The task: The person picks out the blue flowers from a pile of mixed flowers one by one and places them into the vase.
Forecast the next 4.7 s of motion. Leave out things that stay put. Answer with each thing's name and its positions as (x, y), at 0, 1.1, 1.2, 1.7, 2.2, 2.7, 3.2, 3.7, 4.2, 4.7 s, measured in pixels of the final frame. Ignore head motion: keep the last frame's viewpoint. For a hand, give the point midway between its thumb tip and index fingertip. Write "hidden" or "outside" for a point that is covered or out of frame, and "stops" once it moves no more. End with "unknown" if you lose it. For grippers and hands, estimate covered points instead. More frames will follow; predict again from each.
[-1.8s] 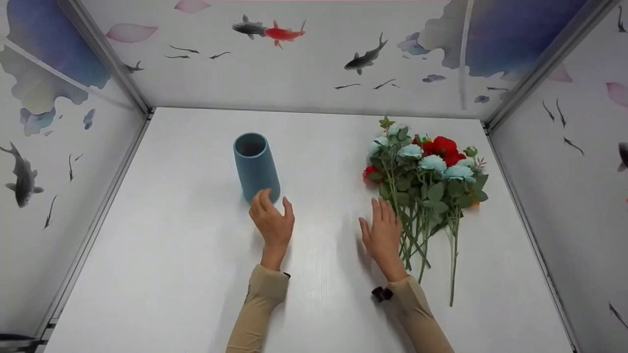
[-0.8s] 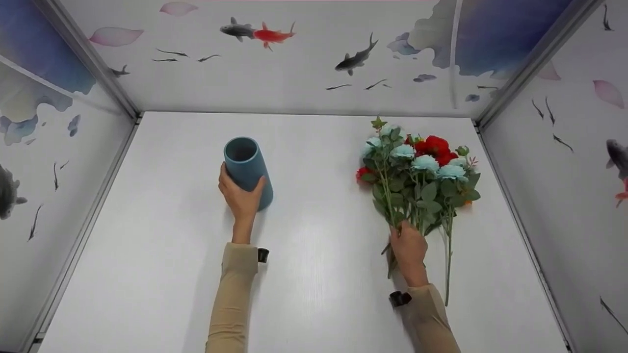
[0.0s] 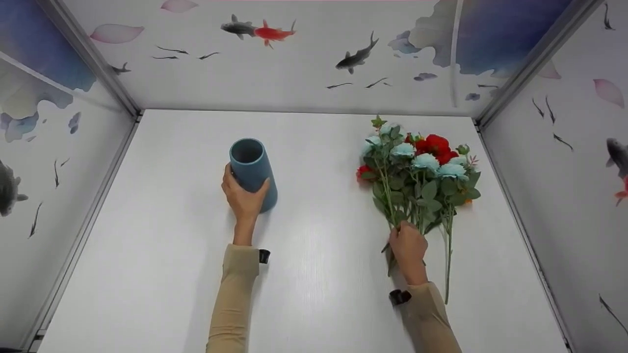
teal ceramic vase: (253, 176) (263, 183) (265, 184) (277, 191) (291, 199) (299, 203) (304, 205) stops
light blue flower stem: (384, 170) (384, 168) (383, 167) (373, 161) (359, 153) (350, 147) (344, 143) (335, 145) (325, 152) (322, 151)
left hand: (255, 173) (265, 182) (267, 183) (278, 188) (292, 195) (301, 199) (299, 197) (341, 196) stops
right hand: (402, 233) (398, 229) (396, 229) (388, 228) (378, 229) (371, 230) (365, 233) (356, 239) (352, 242) (347, 244)

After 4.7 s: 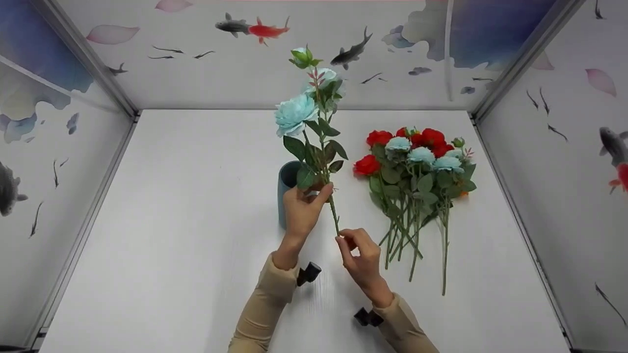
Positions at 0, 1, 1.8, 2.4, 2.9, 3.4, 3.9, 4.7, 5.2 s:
light blue flower stem: (316, 145) (299, 124) (285, 109) (270, 96) (257, 88) (236, 81) (203, 73) (191, 76) (207, 82)
left hand: (334, 185) (316, 163) (308, 148) (298, 138) (290, 130) (276, 123) (254, 114) (244, 113) (254, 119)
right hand: (343, 236) (393, 235) (404, 245) (418, 252) (425, 252) (427, 246) (426, 244) (424, 242) (421, 239)

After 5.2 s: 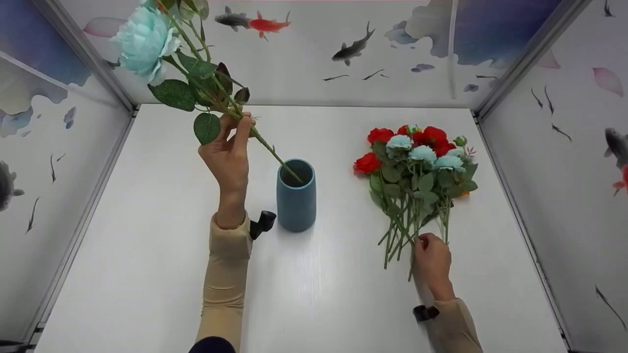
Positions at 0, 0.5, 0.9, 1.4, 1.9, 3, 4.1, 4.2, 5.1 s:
light blue flower stem: (204, 78) (220, 85) (228, 91) (239, 97) (253, 106) (272, 121) (274, 130) (275, 130) (281, 140)
left hand: (252, 117) (261, 122) (266, 127) (269, 134) (277, 143) (285, 153) (285, 163) (284, 163) (290, 165)

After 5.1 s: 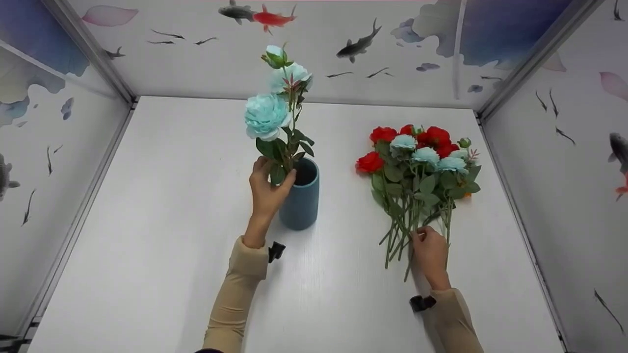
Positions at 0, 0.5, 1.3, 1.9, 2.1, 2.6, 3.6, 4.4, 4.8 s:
light blue flower stem: (286, 138) (286, 138) (290, 136) (298, 130) stops
light blue flower stem: (422, 183) (422, 184) (424, 182) (429, 175) (429, 173) (429, 166) (409, 158) (394, 158) (394, 159)
left hand: (294, 164) (295, 164) (294, 167) (294, 170) (303, 176) (326, 191) (391, 200) stops
right hand: (417, 233) (417, 233) (419, 233) (423, 229) (423, 228) (420, 221) (399, 218) (387, 222) (386, 223)

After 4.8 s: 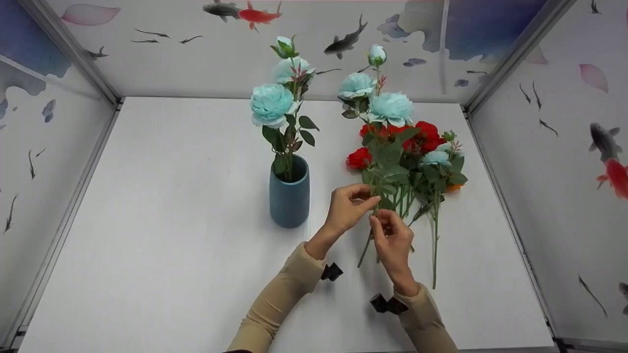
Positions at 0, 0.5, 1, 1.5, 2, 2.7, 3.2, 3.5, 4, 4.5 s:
light blue flower stem: (383, 154) (383, 154) (383, 155) (383, 155) (383, 153) (379, 149) (375, 148) (374, 147) (372, 144) (369, 137)
left hand: (382, 197) (382, 197) (380, 197) (380, 197) (380, 196) (376, 191) (374, 190) (372, 189) (370, 187) (367, 184)
right hand: (377, 217) (377, 217) (376, 217) (375, 216) (379, 218) (409, 222) (421, 232) (428, 240) (436, 250) (438, 254)

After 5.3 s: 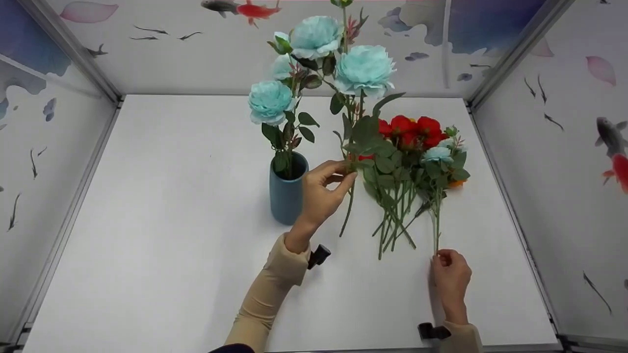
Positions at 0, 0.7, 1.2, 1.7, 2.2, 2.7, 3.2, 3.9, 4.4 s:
light blue flower stem: (355, 122) (331, 105) (307, 92) (272, 77) (233, 70) (219, 68) (224, 72) (233, 84) (241, 92)
left hand: (360, 172) (344, 161) (327, 151) (303, 137) (280, 128) (268, 123) (269, 125) (274, 133) (277, 137)

